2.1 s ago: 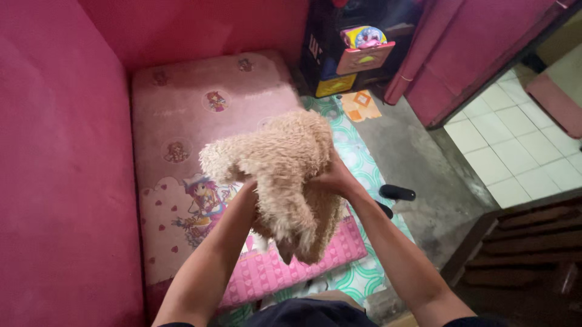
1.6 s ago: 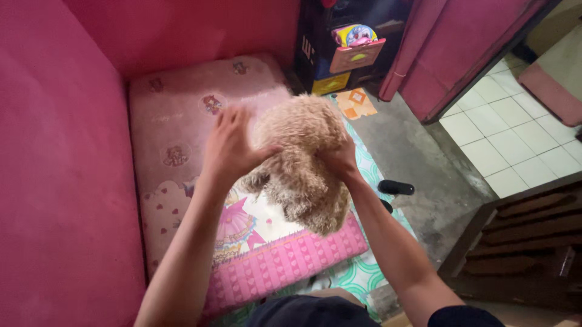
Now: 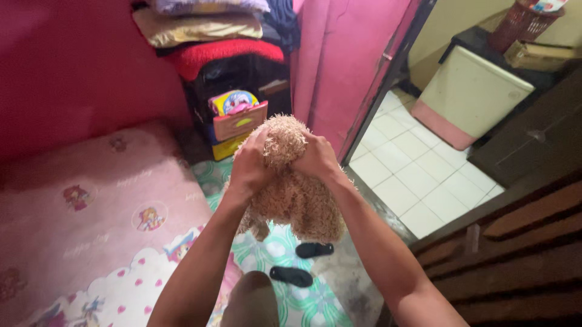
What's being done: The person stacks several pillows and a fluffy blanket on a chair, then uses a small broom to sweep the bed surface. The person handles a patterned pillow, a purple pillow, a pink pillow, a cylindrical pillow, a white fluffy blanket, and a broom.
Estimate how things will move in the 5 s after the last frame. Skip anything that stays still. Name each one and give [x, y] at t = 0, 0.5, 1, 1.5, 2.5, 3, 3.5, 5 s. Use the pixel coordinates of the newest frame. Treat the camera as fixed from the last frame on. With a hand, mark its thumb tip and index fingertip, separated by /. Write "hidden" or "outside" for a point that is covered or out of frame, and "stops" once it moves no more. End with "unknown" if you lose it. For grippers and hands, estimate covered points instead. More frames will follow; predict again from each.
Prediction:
cream fluffy blanket: [287, 182] [297, 142] [283, 60] [296, 0] [279, 5] outside outside hidden
left hand: [278, 165]/[266, 127] [288, 116]/[283, 81] [281, 36]/[281, 5] outside outside outside [236, 55]/[218, 47] [261, 228]/[267, 255]
right hand: [288, 159]/[292, 131] [299, 115]/[306, 86] [288, 33]/[298, 15] outside outside outside [238, 41]/[222, 28] [230, 222]/[205, 237]

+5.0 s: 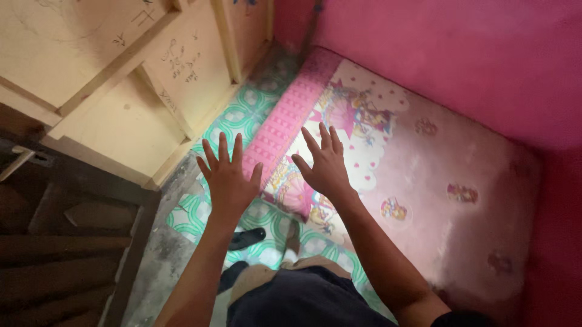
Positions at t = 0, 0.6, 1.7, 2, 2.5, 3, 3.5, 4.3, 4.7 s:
small stick broom with blue band: [310, 35] [310, 35] [310, 35] [310, 35] [310, 35] [310, 35] [310, 35] [309, 33] [323, 6]
left hand: [260, 166]/[237, 136] [235, 102]/[212, 75] [210, 0]/outside outside outside outside outside [313, 18]/[309, 19] outside
right hand: [294, 159]/[304, 130] [267, 95]/[275, 70] [251, 8]/outside outside outside outside [368, 4]/[390, 2] [356, 25]/[375, 29] [345, 9]/[361, 24]

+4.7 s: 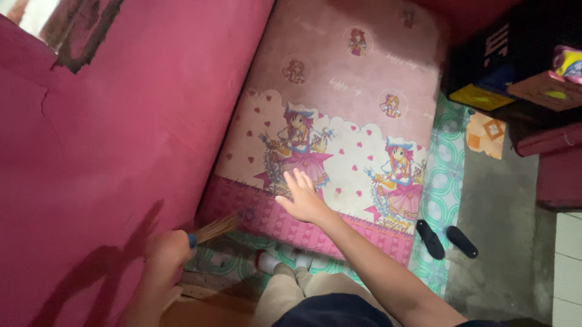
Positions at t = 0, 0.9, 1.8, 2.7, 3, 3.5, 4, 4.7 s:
small stick broom with blue band: [209, 231] [376, 100] [374, 113] [376, 108] [384, 91] [413, 94] [410, 85] [413, 54]
left hand: [180, 249]/[180, 245] [345, 172]/[331, 149] [301, 158]/[289, 121] [326, 132]/[317, 97] [330, 105]/[321, 73] [357, 65]/[346, 34] [367, 32]/outside outside
right hand: [279, 198]/[288, 171] [346, 153]/[352, 150] [367, 185]/[383, 166] [365, 165]/[383, 141] [375, 142]/[394, 121] [404, 136]/[426, 117] [405, 117]/[417, 106] [407, 81]/[422, 69]

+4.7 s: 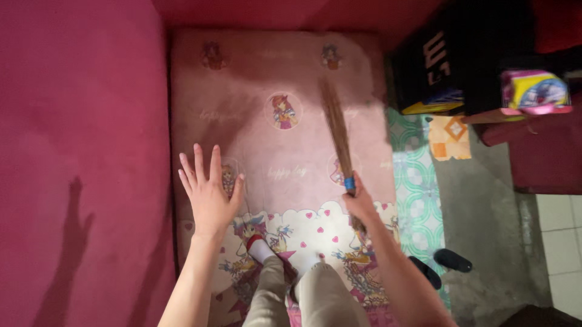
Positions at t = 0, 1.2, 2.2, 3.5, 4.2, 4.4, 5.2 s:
small stick broom with blue band: [343, 153] [349, 104] [258, 129] [273, 120] [242, 132] [270, 110] [341, 104]
left hand: [241, 178]/[215, 149] [257, 136]/[241, 111] [256, 136]/[239, 112] [261, 119]/[246, 90] [241, 127]/[223, 102] [239, 126]/[221, 101] [230, 133]/[204, 110]
right hand: [345, 196]/[358, 171] [334, 136]/[341, 128] [286, 152]/[282, 138] [295, 147]/[289, 131] [276, 159]/[266, 143] [297, 145]/[294, 132] [329, 134]/[336, 120]

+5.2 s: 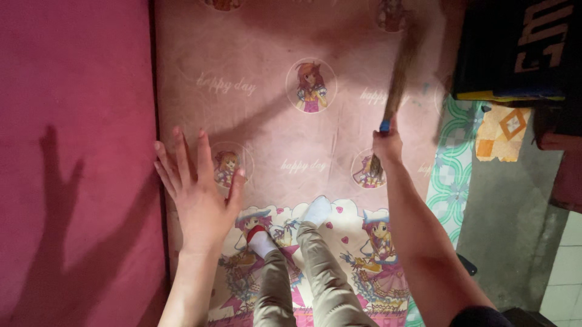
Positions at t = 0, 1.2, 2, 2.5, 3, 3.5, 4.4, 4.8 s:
small stick broom with blue band: [395, 95] [365, 122] [384, 143] [355, 134] [295, 137] [266, 151] [337, 135] [287, 148]
left hand: [241, 170]/[200, 131] [248, 193]/[219, 152] [249, 212]/[222, 174] [249, 202]/[223, 161] [246, 211]/[219, 170] [236, 214]/[207, 173] [231, 215]/[197, 174] [233, 220]/[200, 180]
right hand: [369, 134]/[381, 115] [354, 171]/[365, 147] [354, 178]/[363, 163] [348, 182]/[359, 157] [325, 195]/[322, 167] [304, 196]/[302, 177] [344, 185]/[346, 172] [313, 198]/[313, 175]

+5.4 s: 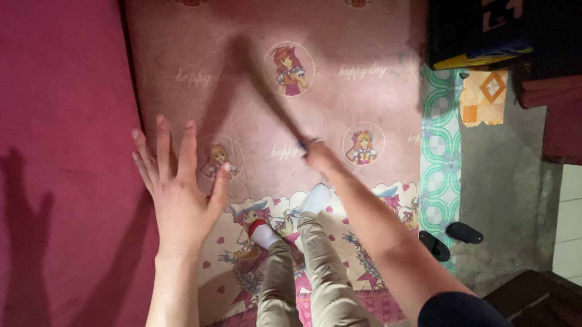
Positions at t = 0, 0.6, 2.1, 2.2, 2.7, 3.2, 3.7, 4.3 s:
small stick broom with blue band: [280, 114] [306, 131] [281, 188] [282, 188] [321, 183] [370, 184] [329, 229] [315, 232]
left hand: [226, 166]/[188, 124] [219, 180]/[181, 138] [263, 249]/[231, 214] [261, 257]/[225, 223] [254, 286]/[218, 256] [249, 314]/[216, 294] outside outside
right hand: [306, 155]/[305, 141] [313, 179]/[317, 166] [327, 222]/[316, 200] [329, 224]/[319, 202] [336, 224]/[334, 205] [353, 219]/[367, 198] [331, 268]/[338, 242] [326, 265]/[322, 242]

